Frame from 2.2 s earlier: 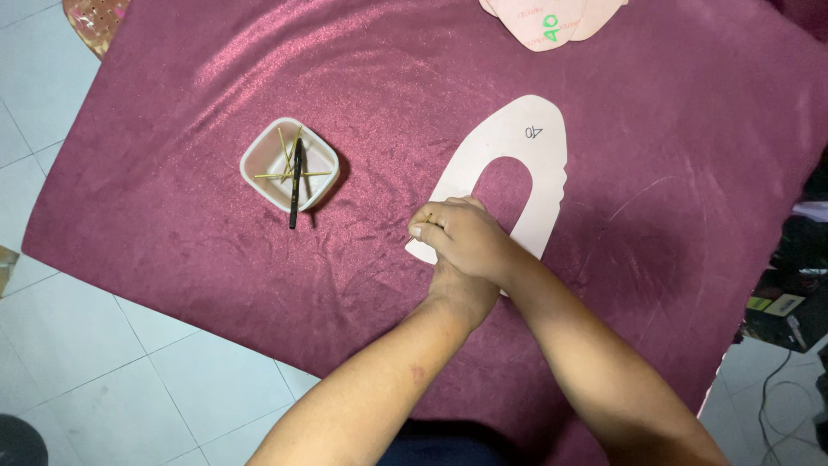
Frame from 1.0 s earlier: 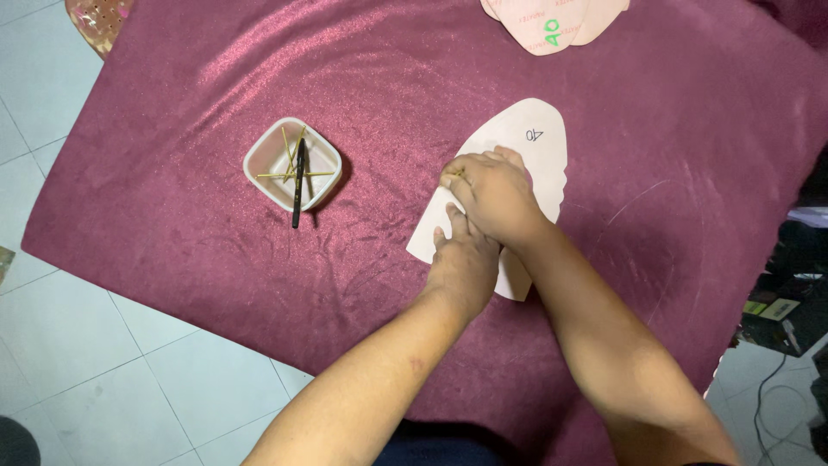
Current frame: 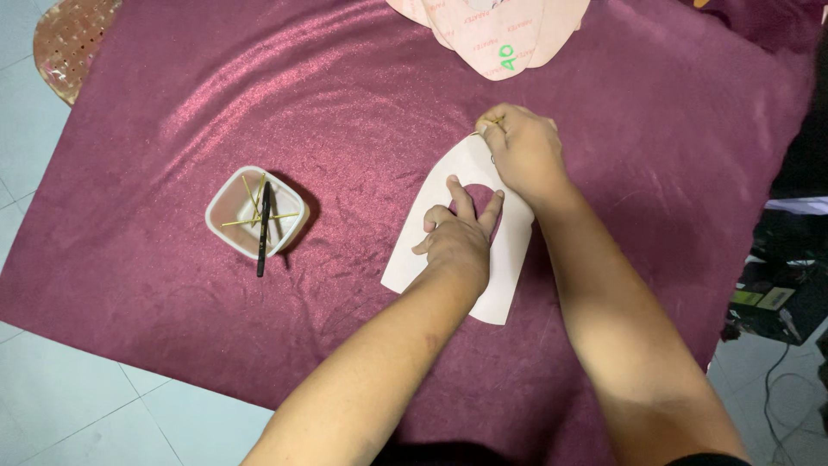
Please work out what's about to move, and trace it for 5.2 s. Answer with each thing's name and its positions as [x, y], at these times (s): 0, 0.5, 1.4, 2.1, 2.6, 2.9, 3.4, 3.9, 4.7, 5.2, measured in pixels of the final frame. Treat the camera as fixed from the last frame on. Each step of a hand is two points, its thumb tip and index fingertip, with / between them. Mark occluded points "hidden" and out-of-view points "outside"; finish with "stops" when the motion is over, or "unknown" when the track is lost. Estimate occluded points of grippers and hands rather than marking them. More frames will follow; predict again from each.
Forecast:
thin gold pen refill: [486, 126] [520, 114] [545, 127] [562, 182] [565, 200] [563, 223] [564, 203] [563, 184] [561, 235] [561, 252]
left hand: [454, 272]/[496, 191] [458, 257]/[509, 192] [465, 262]/[510, 191] [463, 252]/[514, 191] [460, 273]/[514, 196] [461, 276]/[516, 198] [463, 280]/[515, 199] [458, 274]/[514, 201] [462, 283]/[516, 201] [471, 295]/[514, 204]
right hand: [484, 124]/[484, 122] [515, 112]/[514, 110] [542, 127]/[539, 126] [558, 180]/[553, 180] [565, 202]/[561, 198] [561, 220]/[557, 216] [564, 200]/[561, 200] [562, 181]/[557, 180] [560, 232]/[557, 230] [558, 253]/[556, 249]

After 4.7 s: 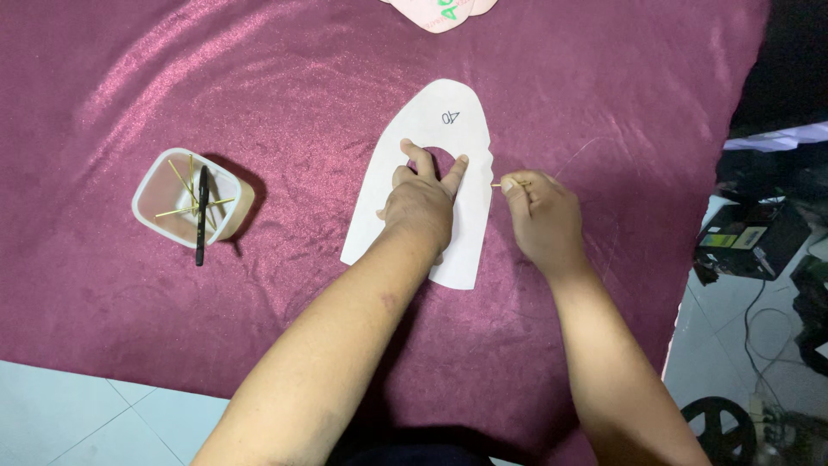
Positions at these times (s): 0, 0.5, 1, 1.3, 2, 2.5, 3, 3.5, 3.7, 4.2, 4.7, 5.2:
thin gold pen refill: [512, 184] [514, 202] [511, 227] [501, 289] [500, 311] [491, 311] [465, 311] [438, 299] [444, 271] [423, 290] [451, 302] [477, 295]
left hand: [415, 246]/[463, 154] [425, 258]/[462, 157] [428, 264]/[466, 161] [431, 270]/[467, 163] [434, 277]/[468, 168] [435, 279]/[429, 172] [430, 280]/[407, 180] [395, 257]/[393, 199] [371, 241]/[385, 211] [352, 230]/[353, 199] [354, 261]/[368, 244] [385, 254]/[387, 243]
right hand: [509, 180]/[508, 179] [510, 203]/[509, 200] [508, 231]/[506, 226] [496, 289]/[495, 282] [499, 312]/[494, 304] [486, 314]/[484, 305] [459, 313]/[456, 304] [436, 301]/[435, 293] [442, 274]/[443, 266] [419, 287]/[424, 284] [452, 284]/[444, 295] [478, 284]/[467, 291]

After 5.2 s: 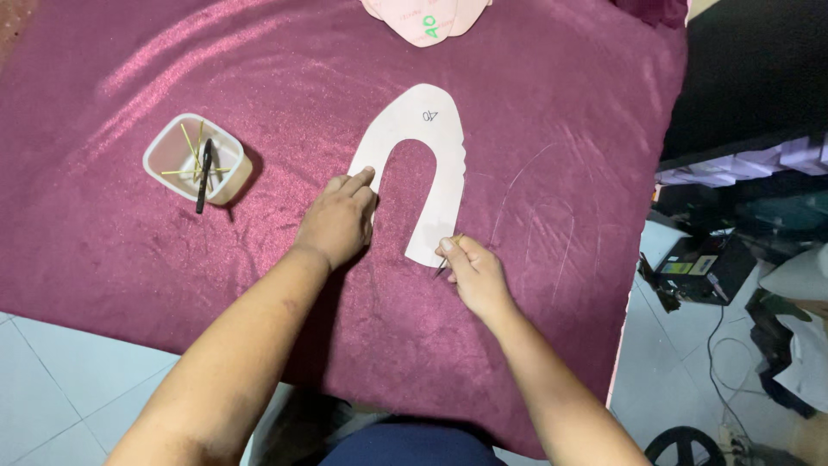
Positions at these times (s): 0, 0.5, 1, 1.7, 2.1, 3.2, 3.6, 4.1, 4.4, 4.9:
thin gold pen refill: [448, 256] [416, 234] [428, 187] [438, 143] [426, 126] [401, 120] [386, 138] [381, 151] [367, 220] [365, 230]
left hand: [366, 208]/[369, 200] [340, 210]/[359, 194] [345, 201]/[355, 191] [345, 195]/[353, 183] [344, 196]/[351, 185] [343, 197]/[350, 187] [342, 198]/[350, 187] [342, 199]/[350, 187] [341, 200]/[349, 189] [332, 209]/[353, 187]
right hand: [449, 245]/[439, 255] [418, 229]/[415, 229] [426, 185]/[428, 184] [434, 143]/[436, 143] [424, 121]/[423, 122] [394, 117]/[392, 119] [379, 139]/[378, 136] [372, 152]/[374, 151] [361, 218]/[363, 222] [358, 231]/[357, 227]

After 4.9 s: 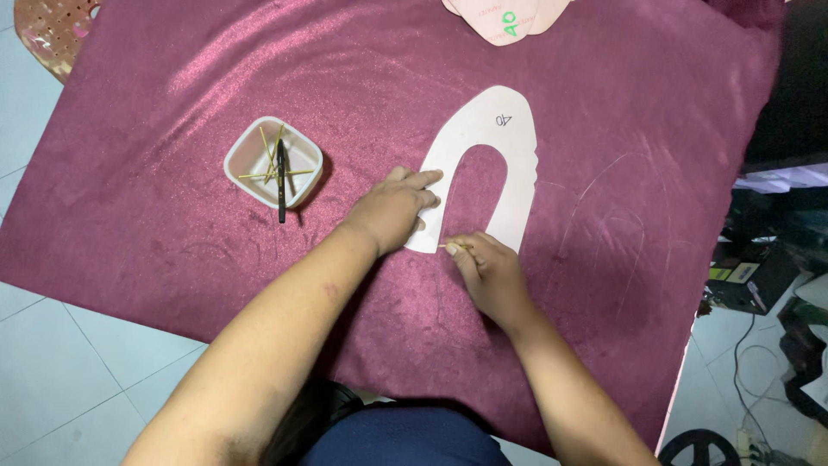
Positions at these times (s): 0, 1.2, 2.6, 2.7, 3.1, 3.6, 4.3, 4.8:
thin gold pen refill: [457, 247] [431, 256] [446, 256] [433, 254] [452, 257] [514, 281] [707, 406] [714, 454]
left hand: [417, 222]/[438, 199] [415, 232]/[433, 191] [417, 230]/[433, 191] [417, 231]/[434, 192] [418, 230]/[435, 192] [435, 229]/[448, 195] [466, 259]/[449, 208] [458, 258]/[443, 211]
right hand: [450, 249]/[446, 243] [422, 257]/[417, 250] [437, 261]/[434, 256] [424, 258]/[421, 253] [446, 259]/[444, 255] [512, 280]/[498, 278] [696, 400]/[706, 390] [722, 450]/[694, 434]

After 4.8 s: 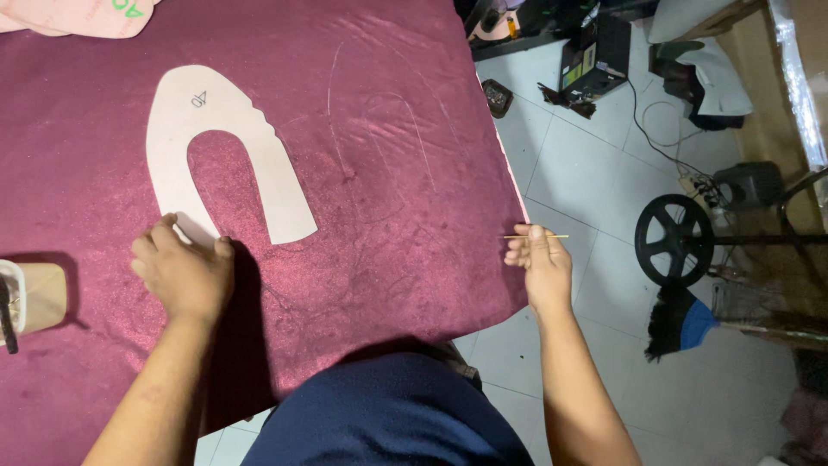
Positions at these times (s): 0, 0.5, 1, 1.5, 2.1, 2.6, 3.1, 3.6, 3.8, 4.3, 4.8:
pale U-shaped shoe pattern marked 40: [207, 115] [197, 115] [191, 106] [188, 105] [187, 104] [187, 104] [188, 107] [196, 117] [197, 118] [198, 117] [209, 118]
thin gold pen refill: [536, 236] [497, 210] [388, 50] [367, 27] [372, 28] [369, 32] [479, 147] [508, 250] [509, 252] [526, 246] [522, 251]
left hand: [223, 245]/[167, 219] [224, 244]/[173, 221] [220, 235]/[170, 211] [220, 230]/[168, 209] [220, 230]/[168, 207] [218, 231]/[167, 207] [221, 233]/[169, 210] [223, 243]/[172, 222] [224, 244]/[174, 224] [224, 243]/[176, 224] [226, 246]/[184, 231]
right hand: [536, 228]/[518, 231] [479, 213]/[479, 204] [373, 47]/[373, 42] [349, 25]/[349, 21] [355, 27]/[352, 26] [355, 31]/[350, 27] [455, 144]/[457, 139] [489, 249]/[490, 244] [491, 252]/[492, 246] [508, 240]/[512, 236] [504, 246]/[505, 241]

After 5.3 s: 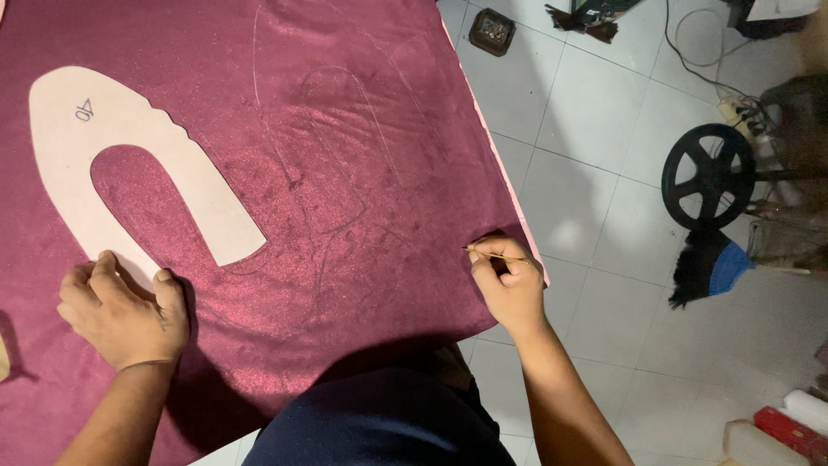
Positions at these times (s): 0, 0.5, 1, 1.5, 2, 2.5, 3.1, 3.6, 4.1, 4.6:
pale U-shaped shoe pattern marked 40: [106, 129] [106, 129] [104, 130] [103, 129] [65, 134] outside outside outside outside outside
thin gold pen refill: [499, 255] [496, 254] [495, 257] [490, 260] [439, 249] [288, 335] [277, 339] [286, 336] [265, 263] [29, 64]
left hand: [162, 279]/[108, 270] [163, 280]/[108, 271] [162, 280]/[108, 269] [162, 280]/[107, 269] [149, 278]/[60, 267] [95, 313]/[30, 312] [94, 326]/[10, 323] [96, 326]/[15, 323] [72, 331]/outside [61, 324]/outside
right hand: [475, 256]/[475, 249] [474, 254]/[475, 249] [474, 255]/[475, 251] [470, 261]/[468, 255] [414, 251]/[415, 243] [275, 340]/[270, 339] [267, 343]/[260, 342] [274, 343]/[269, 345] [254, 269]/[251, 265] outside

